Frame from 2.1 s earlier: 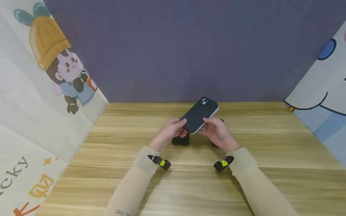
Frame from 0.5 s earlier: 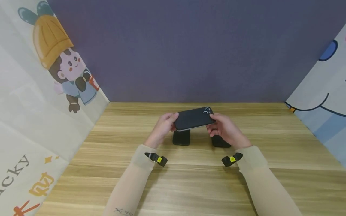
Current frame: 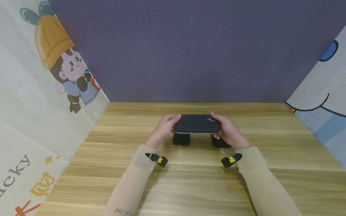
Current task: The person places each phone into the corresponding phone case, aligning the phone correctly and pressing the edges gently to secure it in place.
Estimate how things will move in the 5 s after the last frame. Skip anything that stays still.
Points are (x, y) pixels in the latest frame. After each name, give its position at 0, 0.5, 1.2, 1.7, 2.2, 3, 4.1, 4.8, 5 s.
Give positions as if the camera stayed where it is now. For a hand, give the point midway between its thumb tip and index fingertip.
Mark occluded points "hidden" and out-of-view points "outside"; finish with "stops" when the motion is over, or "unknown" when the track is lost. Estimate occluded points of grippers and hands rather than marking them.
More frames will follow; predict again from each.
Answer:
phone with black case: (197, 124) (198, 122) (199, 118) (198, 119) (199, 118) (199, 117) (191, 113) stops

